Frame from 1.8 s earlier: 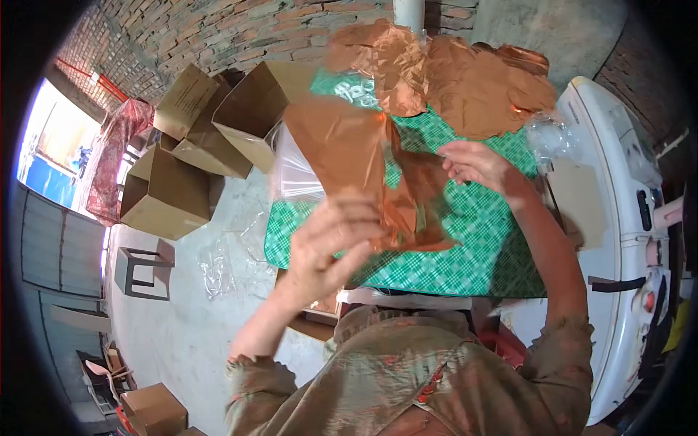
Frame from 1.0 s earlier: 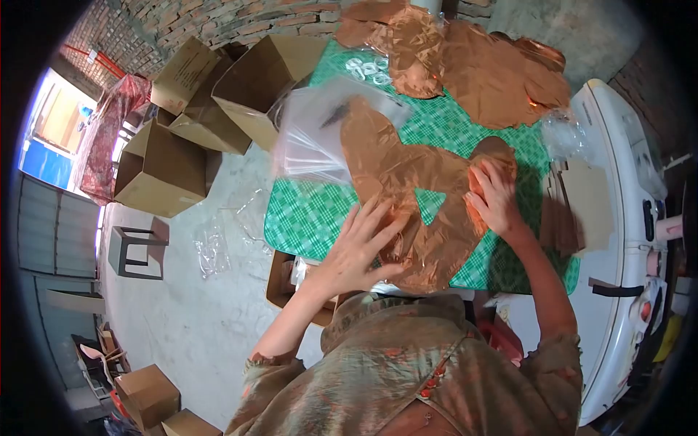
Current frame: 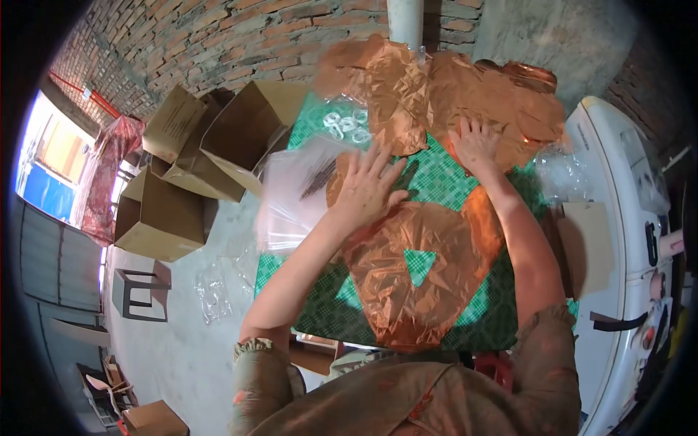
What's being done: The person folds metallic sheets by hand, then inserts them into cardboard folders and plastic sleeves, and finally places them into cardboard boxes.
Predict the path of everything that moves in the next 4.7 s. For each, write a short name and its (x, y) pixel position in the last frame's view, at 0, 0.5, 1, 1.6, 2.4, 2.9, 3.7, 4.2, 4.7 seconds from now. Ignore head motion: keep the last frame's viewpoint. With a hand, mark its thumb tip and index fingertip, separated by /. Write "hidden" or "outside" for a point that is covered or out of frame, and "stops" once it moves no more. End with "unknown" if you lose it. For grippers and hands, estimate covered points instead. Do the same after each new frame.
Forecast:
copper foil shaped sheet: (397, 93) (397, 87) (400, 86) (395, 80) (397, 76) (394, 74) (393, 74) (388, 69) (375, 26)
left hand: (405, 193)/(402, 159) (410, 148)/(402, 141) (405, 131)/(398, 126) (394, 112)/(384, 113) (394, 106)/(385, 107) (389, 102)/(385, 100) (394, 107)/(391, 103) (361, 33)/(365, 33) outside
right hand: (452, 134)/(464, 120) (448, 107)/(464, 99) (414, 123)/(415, 113) (409, 111)/(411, 110) (413, 102)/(416, 103) (408, 101)/(418, 94) (398, 99)/(405, 94) (420, 104)/(430, 89) (415, 93)/(423, 83)

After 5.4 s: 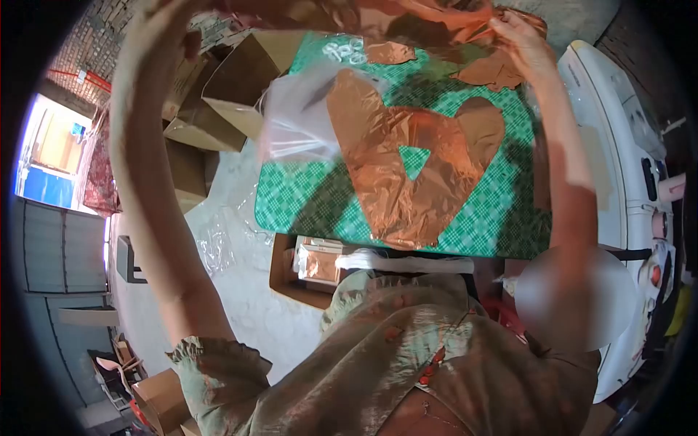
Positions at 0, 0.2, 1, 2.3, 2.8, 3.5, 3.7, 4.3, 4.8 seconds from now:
copper foil shaped sheet: (365, 15) (400, 69) (441, 168) (439, 171) (436, 171) (433, 177) (431, 176) (431, 167) (431, 167)
left hand: outside (285, 133)/(296, 138) (392, 249)/(398, 260) (376, 243)/(381, 230) (377, 244)/(382, 228) (378, 243)/(383, 228) (379, 245)/(383, 226) (434, 200)/(426, 147) (434, 199)/(428, 150)
right hand: (497, 19)/(490, 16) (497, 21)/(496, 19) (417, 89)/(417, 86) (399, 86)/(403, 83) (417, 105)/(413, 87) (403, 144)/(405, 111) unknown

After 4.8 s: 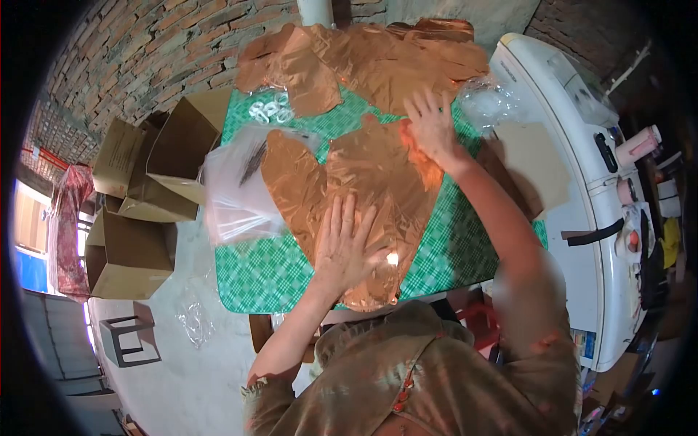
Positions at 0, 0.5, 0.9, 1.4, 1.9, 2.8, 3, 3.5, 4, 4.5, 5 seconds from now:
copper foil shaped sheet: (449, 63) (451, 64) (448, 46) (472, 33) (430, 98) (353, 286) (328, 281) (312, 221) (373, 231) (399, 244) (377, 236)
left hand: (387, 250)/(371, 205) (387, 250)/(363, 203) (387, 250)/(363, 202) (380, 249)/(363, 205) (363, 149)/(383, 144) (370, 305)/(349, 276) (361, 282)/(343, 259) (322, 249)/(324, 211) (303, 280)/(305, 275) (364, 325)/(362, 339) (342, 309)/(351, 324)
right hand: (412, 123)/(408, 99) (450, 73)/(449, 74) (464, 33)/(466, 33) outside (457, 27)/(466, 14) (422, 293)/(372, 185) (405, 319)/(367, 195) (409, 190)/(397, 177) (469, 128)/(458, 120) (403, 129)/(409, 127) (370, 129)/(374, 125)

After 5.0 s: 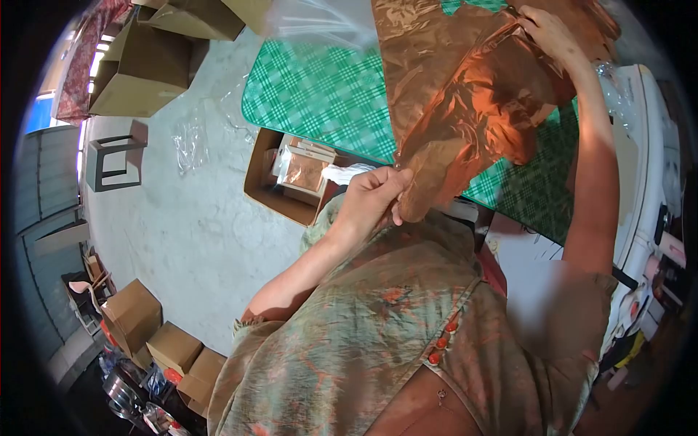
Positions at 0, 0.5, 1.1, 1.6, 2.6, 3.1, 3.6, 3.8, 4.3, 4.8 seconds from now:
copper foil shaped sheet: (480, 114) (473, 108) (471, 105) (472, 98) (480, 96) (472, 98) (465, 104) (468, 109) stops
left hand: (404, 170)/(404, 194) (404, 163)/(410, 184) (394, 169)/(392, 150) (395, 166)/(393, 153) (395, 168)/(394, 154) (393, 166)/(392, 155) (397, 167)/(394, 154) (396, 167)/(394, 154) (395, 168)/(392, 156) (394, 165)/(396, 148)
right hand: (521, 19)/(523, 20) (513, 20)/(516, 25) (512, 19)/(510, 12) (502, 12)/(500, 7) (484, 5)/(488, 6) (482, 7)/(486, 4) (465, 78)/(463, 46) (448, 95)/(448, 54) (439, 98)/(441, 57) (438, 99)/(441, 57)

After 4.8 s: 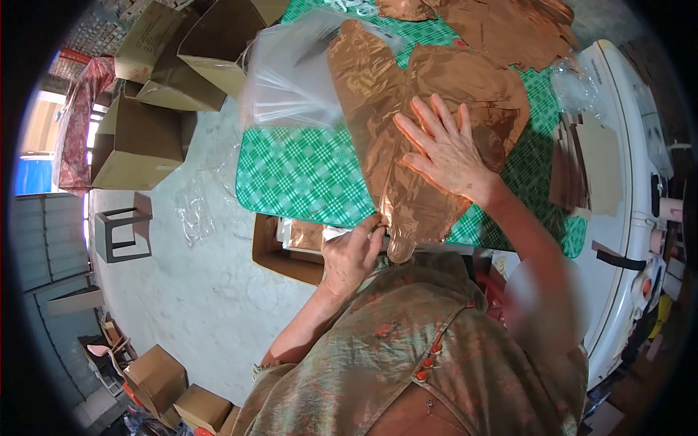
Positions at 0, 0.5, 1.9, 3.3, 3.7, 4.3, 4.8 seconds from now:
copper foil A-shaped sheet: (374, 109) (374, 109) (374, 109) (374, 109) (367, 93) (381, 91) (422, 116)
left hand: (379, 229)/(377, 215) (380, 230)/(376, 219) (446, 183)/(435, 126) (419, 134)/(394, 87) (340, 55)/(319, 54) (387, 17)/(378, 35) (371, 89)/(379, 74)

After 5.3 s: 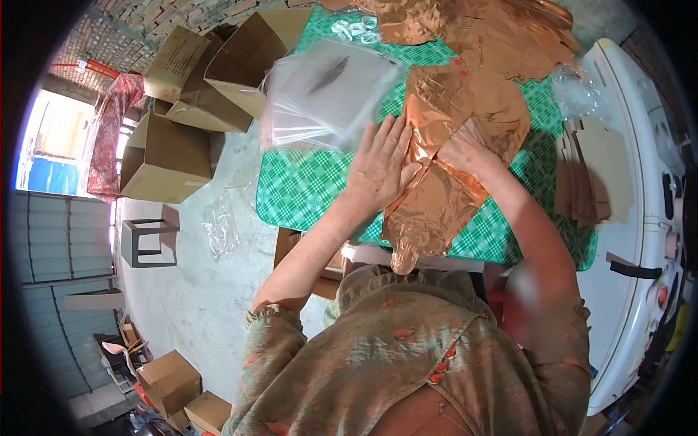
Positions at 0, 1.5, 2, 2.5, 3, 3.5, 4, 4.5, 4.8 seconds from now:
copper foil A-shaped sheet: (433, 136) (441, 136) (439, 140) (444, 136) (456, 154) stops
copper foil shaped sheet: (438, 187) (442, 176) (438, 171) (444, 172) (454, 180) stops
left hand: (416, 165)/(409, 126) (430, 168)/(419, 127) (430, 168)/(418, 127) (430, 168)/(418, 127) (448, 128)/(442, 83) (455, 136)/(446, 95) (452, 134)/(445, 102) stops
right hand: (420, 132)/(418, 106) (457, 66)/(466, 50) (415, 110)/(407, 82) (427, 94)/(417, 67) (435, 93)/(421, 67) (434, 88)/(424, 66) (472, 121)/(462, 98) (415, 231)/(398, 199) (409, 232)/(396, 188)

